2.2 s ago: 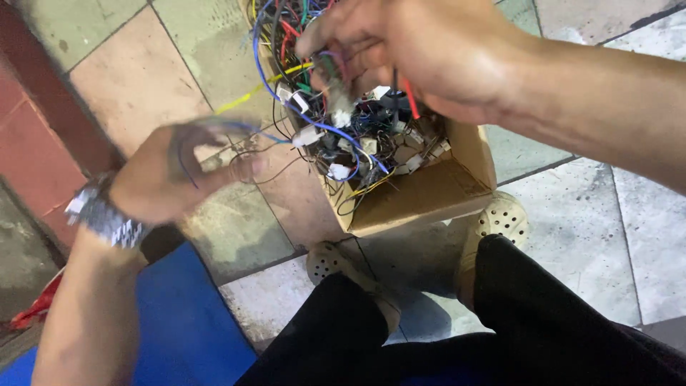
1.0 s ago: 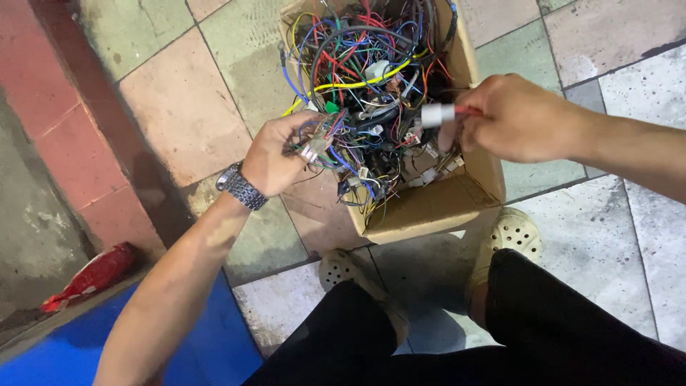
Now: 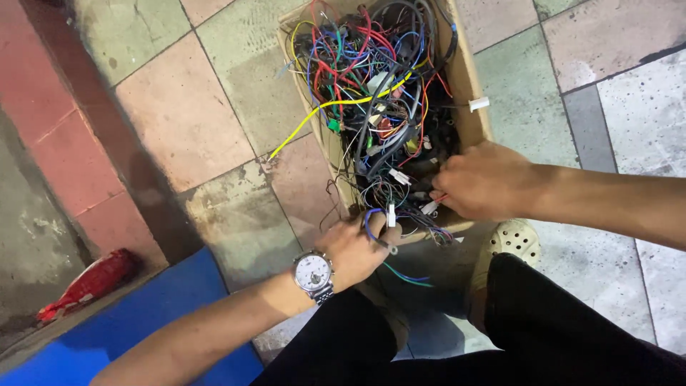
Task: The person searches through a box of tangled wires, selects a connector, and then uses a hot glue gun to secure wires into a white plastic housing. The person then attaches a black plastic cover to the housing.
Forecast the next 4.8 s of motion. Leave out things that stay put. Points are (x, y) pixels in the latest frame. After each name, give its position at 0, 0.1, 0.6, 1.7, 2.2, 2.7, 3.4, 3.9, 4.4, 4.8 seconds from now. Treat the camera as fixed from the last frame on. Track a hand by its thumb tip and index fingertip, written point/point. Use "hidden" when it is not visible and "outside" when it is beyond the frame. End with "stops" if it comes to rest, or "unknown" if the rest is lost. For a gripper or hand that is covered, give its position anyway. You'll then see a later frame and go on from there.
tangled bundle of colored wires: (373, 102) (375, 102) (374, 103) (389, 84) (374, 76) (404, 48) (385, 83) (397, 75) (383, 72) (391, 71)
white connector with short red and black leads: (432, 206) (433, 207) (434, 187) hidden hidden (609, 36) (461, 16) (427, 207) (371, 193) (411, 166)
white connector with stripped red and black leads: hidden hidden hidden hidden hidden hidden hidden (413, 153) (413, 153) (388, 148)
left hand: (390, 243)/(391, 237) (392, 248)/(389, 242) (369, 246)/(395, 223) (387, 253)/(395, 224) (307, 121)/(305, 130) (377, 63)/(378, 58) (419, 201)/(409, 208) (432, 114)/(426, 121) (455, 107)/(443, 107) (411, 115)/(410, 113)
right hand: (445, 200)/(457, 201) (447, 202)/(458, 200) (454, 165)/(442, 150) unknown

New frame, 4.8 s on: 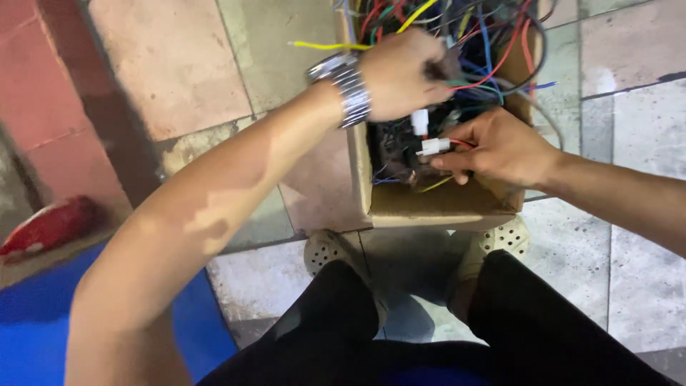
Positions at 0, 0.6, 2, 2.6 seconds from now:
white connector with short red and black leads: (436, 146) (465, 126) (586, 96) (678, 45)
white connector with stripped red and black leads: (420, 121) (452, 103) (575, 71) (614, 42)
left hand: (449, 90)/(447, 88) (433, 161)/(424, 155) (454, 166)/(449, 114) (483, 128)/(445, 160)
right hand: (431, 163)/(459, 180) (450, 163)/(434, 132) (522, 123)/(514, 101) (578, 55)/(563, 37)

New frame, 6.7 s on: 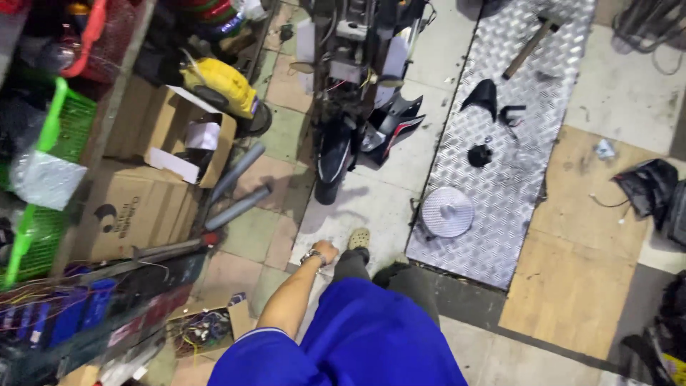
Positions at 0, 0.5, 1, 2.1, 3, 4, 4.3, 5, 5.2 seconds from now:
white and black plastic housing with wires: (512, 114) (512, 114) (512, 114) (512, 114) (512, 114) (512, 114) (510, 111) outside outside
left hand: (339, 252)/(336, 255) (370, 160)/(364, 158) (361, 89)/(357, 99) (338, 99)/(339, 102) (529, 73)/(522, 79) (533, 94)/(513, 92) (518, 120)/(500, 107) outside outside

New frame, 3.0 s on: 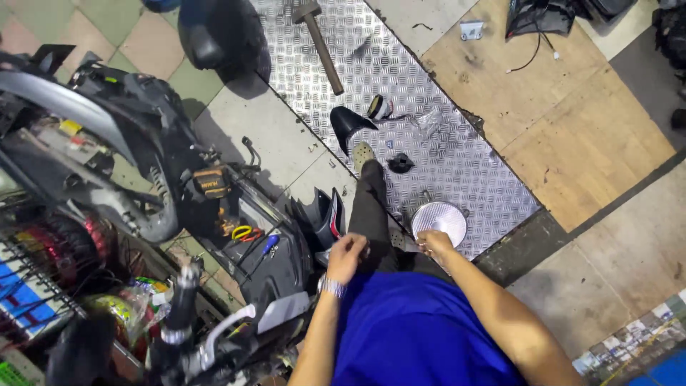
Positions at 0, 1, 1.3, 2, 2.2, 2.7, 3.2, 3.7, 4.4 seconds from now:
white and black plastic housing with wires: (378, 107) (378, 107) (378, 108) outside outside outside outside outside outside
left hand: (364, 238)/(366, 244) (376, 103)/(362, 113) (391, 107)/(367, 111) outside outside outside outside outside outside
right hand: (416, 237)/(416, 237) (402, 88)/(402, 91) (409, 66)/(408, 73) outside outside outside outside outside outside

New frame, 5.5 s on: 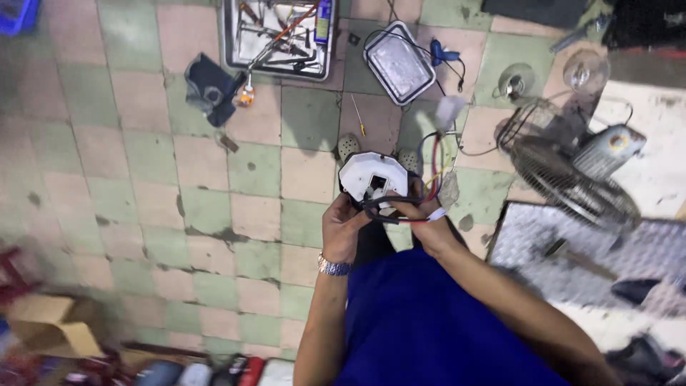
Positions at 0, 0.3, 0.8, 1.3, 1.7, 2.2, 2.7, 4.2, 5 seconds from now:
white and black plastic housing with wires: (373, 182) (351, 136) (372, 101) (388, 77) (394, 61) (402, 61) (413, 63) (416, 56) (416, 56)
blue hot glue gun: (442, 53) (442, 53) (442, 53) (442, 53) (460, 40) (475, 55) (438, 85) (431, 86) (437, 95)
left hand: (377, 211)/(362, 192) (344, 164)/(336, 143) (368, 116)/(361, 101) (381, 81)/(379, 74) (383, 71)/(385, 59) (394, 73)/(393, 59) (406, 77)/(402, 62) (413, 71)/(407, 61) (413, 72)/(406, 62)
right hand: (385, 191)/(392, 177) (384, 190)/(398, 172) (451, 120)/(456, 119) unknown

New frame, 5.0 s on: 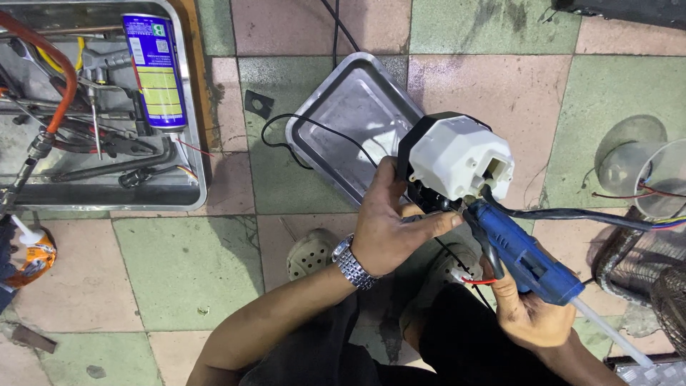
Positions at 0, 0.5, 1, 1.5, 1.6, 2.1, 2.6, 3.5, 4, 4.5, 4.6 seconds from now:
white and black plastic housing with wires: (456, 161) (455, 161) (458, 164) (460, 166) (458, 167) (458, 165) (463, 169) (466, 171) (458, 167) stops
blue hot glue gun: (523, 253) (523, 253) (527, 258) (529, 268) (530, 269) (528, 269) (529, 273) (528, 270) (525, 270) stops
left hand: (457, 219)/(419, 177) (457, 221)/(420, 177) (460, 224)/(421, 176) (464, 228)/(423, 175) (463, 228)/(424, 175) (462, 226)/(425, 170) (462, 230)/(429, 167) (458, 231)/(431, 171) (458, 228)/(426, 167) stops
right hand: (496, 268)/(526, 240) (493, 266)/(494, 240) (497, 270)/(507, 249) (500, 269)/(504, 260) (498, 269)/(505, 258) (498, 269)/(508, 263) (500, 276)/(509, 264) (501, 273)/(510, 258) stops

